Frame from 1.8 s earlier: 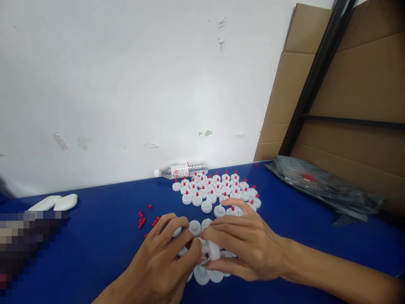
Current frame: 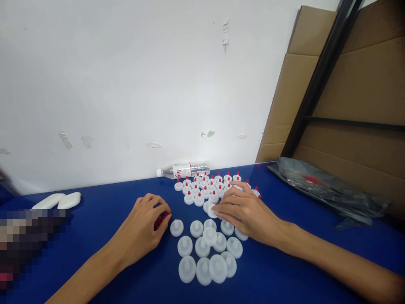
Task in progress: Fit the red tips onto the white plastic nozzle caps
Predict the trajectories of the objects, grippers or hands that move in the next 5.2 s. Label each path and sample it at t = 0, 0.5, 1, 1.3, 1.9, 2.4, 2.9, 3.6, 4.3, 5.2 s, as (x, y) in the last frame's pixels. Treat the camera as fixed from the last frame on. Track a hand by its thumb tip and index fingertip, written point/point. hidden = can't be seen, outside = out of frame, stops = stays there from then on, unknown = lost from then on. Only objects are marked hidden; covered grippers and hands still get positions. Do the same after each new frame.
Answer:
white plastic nozzle cap: (213, 209) (215, 220) stops
white plastic nozzle cap: (236, 214) (236, 214) (236, 214) (234, 216) (231, 203) (224, 252) (224, 262) (232, 201) (232, 215) (232, 216)
left hand: (170, 214)/(170, 218) (172, 214)/(173, 218) (172, 215)/(172, 218) (172, 214)/(172, 219) (168, 210)/(174, 211) (204, 253)/(211, 253) (200, 256)/(207, 267) (160, 198)/(153, 209) (173, 215)/(175, 216) (171, 215)/(173, 215)
right hand: (218, 213)/(213, 213) (218, 216)/(211, 215) (225, 203)/(226, 204) (231, 216)/(236, 214) (227, 203)/(223, 203) (210, 279)/(213, 244) (208, 278)/(217, 253) (226, 200)/(225, 199) (228, 212)/(233, 214) (238, 202)/(247, 206)

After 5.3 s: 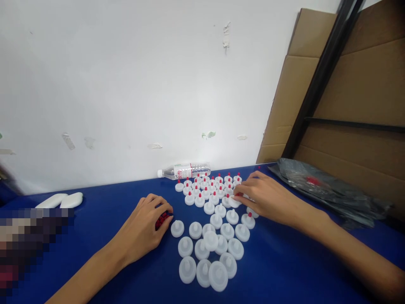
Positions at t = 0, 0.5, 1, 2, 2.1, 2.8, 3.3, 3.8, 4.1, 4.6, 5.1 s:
white plastic nozzle cap: (235, 201) (225, 198) (223, 240) (238, 198) (239, 203) (238, 208) stops
white plastic nozzle cap: (218, 276) (218, 276) (218, 276) (218, 276) (218, 276) (251, 300) (227, 247) (220, 248) (219, 258) (218, 260) (217, 261)
left hand: (172, 216)/(173, 215) (170, 211)/(172, 212) (202, 245)/(201, 235) (168, 207)/(168, 209) (169, 210)/(170, 213) (171, 213)/(172, 215) (171, 213)/(172, 216) (171, 211)/(173, 212) (183, 243)/(186, 236) (207, 280)/(202, 251) (204, 278)/(202, 251)
right hand: (235, 197)/(240, 201) (228, 200)/(227, 199) (214, 260)/(216, 231) (233, 195)/(237, 195) (235, 199)/(238, 200) outside (230, 266)/(212, 253) (221, 257)/(218, 247) (218, 262)/(218, 256) (218, 263)/(217, 257) (219, 238)/(218, 233)

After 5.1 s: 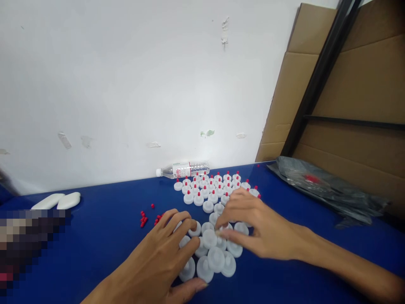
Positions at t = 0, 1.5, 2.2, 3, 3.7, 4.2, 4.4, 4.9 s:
white plastic nozzle cap: hidden (254, 231) (215, 246) (240, 196) (251, 209) (251, 224) stops
white plastic nozzle cap: (252, 209) (252, 209) (252, 209) (252, 209) (252, 209) (252, 209) (253, 210) (240, 193)
left hand: (203, 277)/(201, 250) (182, 233)/(189, 237) (203, 247)/(202, 250) (147, 223)/(144, 257) (172, 211)/(173, 212) (170, 214)/(172, 217) (171, 214)/(172, 217) (169, 210)/(174, 210)
right hand: (218, 237)/(217, 232) (251, 232)/(252, 229) (226, 260)/(212, 248) (237, 197)/(233, 194) (238, 204)/(249, 206) (251, 202)/(250, 199) (256, 209)/(258, 210) (244, 189)/(237, 197)

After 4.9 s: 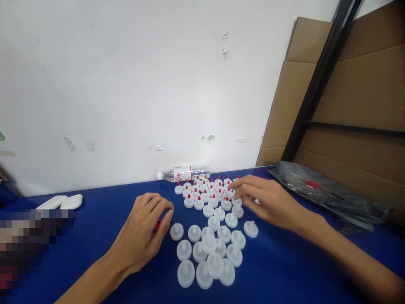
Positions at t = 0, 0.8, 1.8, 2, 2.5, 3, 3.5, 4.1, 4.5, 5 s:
white plastic nozzle cap: (239, 198) (211, 242) (213, 253) (220, 214) (245, 191) (255, 209) (251, 215) stops
white plastic nozzle cap: (257, 208) (257, 208) (257, 208) (257, 208) (257, 208) (258, 207) (258, 206) (255, 199) (244, 195) (225, 275)
left hand: (169, 213)/(175, 214) (208, 258)/(203, 254) (197, 255)/(199, 277) (182, 241)/(185, 262) (167, 206)/(173, 204) (170, 209)/(173, 208) (173, 215)/(177, 215) (171, 219)/(177, 219) (168, 215)/(177, 212) (211, 277)/(209, 285)
right hand: (244, 194)/(237, 202) (231, 260)/(214, 254) (223, 269)/(212, 258) (232, 224)/(224, 222) (239, 193)/(236, 187) (256, 203)/(260, 210) (260, 200)/(256, 199) (254, 197)/(257, 198) (239, 197)/(233, 195) (223, 297)/(214, 265)

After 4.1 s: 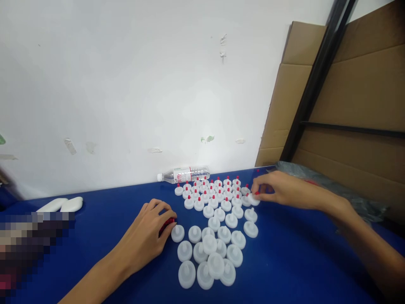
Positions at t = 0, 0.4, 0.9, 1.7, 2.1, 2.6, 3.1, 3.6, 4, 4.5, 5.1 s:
white plastic nozzle cap: (254, 199) (242, 195) (225, 274) (253, 198) (258, 189) (262, 215) stops
white plastic nozzle cap: (254, 198) (254, 198) (254, 198) (254, 198) (254, 198) (254, 198) (256, 198) (251, 180) (236, 215) (236, 289) (231, 289)
left hand: (172, 221)/(178, 221) (168, 217)/(178, 213) (211, 277)/(209, 285) (158, 221)/(161, 235) (164, 206)/(166, 204) (167, 210)/(173, 205) (170, 219)/(177, 220) (172, 218)/(176, 220) (187, 240)/(192, 243) (209, 267)/(215, 282) (209, 267)/(203, 287)
right hand: (254, 197)/(256, 198) (238, 197)/(232, 196) (224, 296)/(214, 264) (239, 195)/(235, 195) (252, 182)/(259, 185) (255, 187)/(260, 190) (258, 192)/(260, 195) (249, 182)/(251, 182) (229, 225)/(232, 213) (223, 290)/(234, 282) (214, 296)/(225, 279)

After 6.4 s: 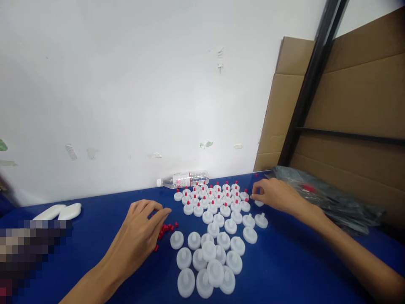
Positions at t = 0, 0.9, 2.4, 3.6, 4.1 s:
white plastic nozzle cap: (245, 206) (245, 206) (218, 273) (242, 188) (242, 198)
left hand: (161, 215)/(170, 211) (166, 221)/(173, 224) (199, 266)/(205, 275) (162, 226)/(162, 245) (165, 222)/(162, 238)
right hand: (251, 195)/(257, 194) (245, 201)/(243, 200) outside/(213, 272) (239, 189)/(238, 190) (236, 192)/(237, 194)

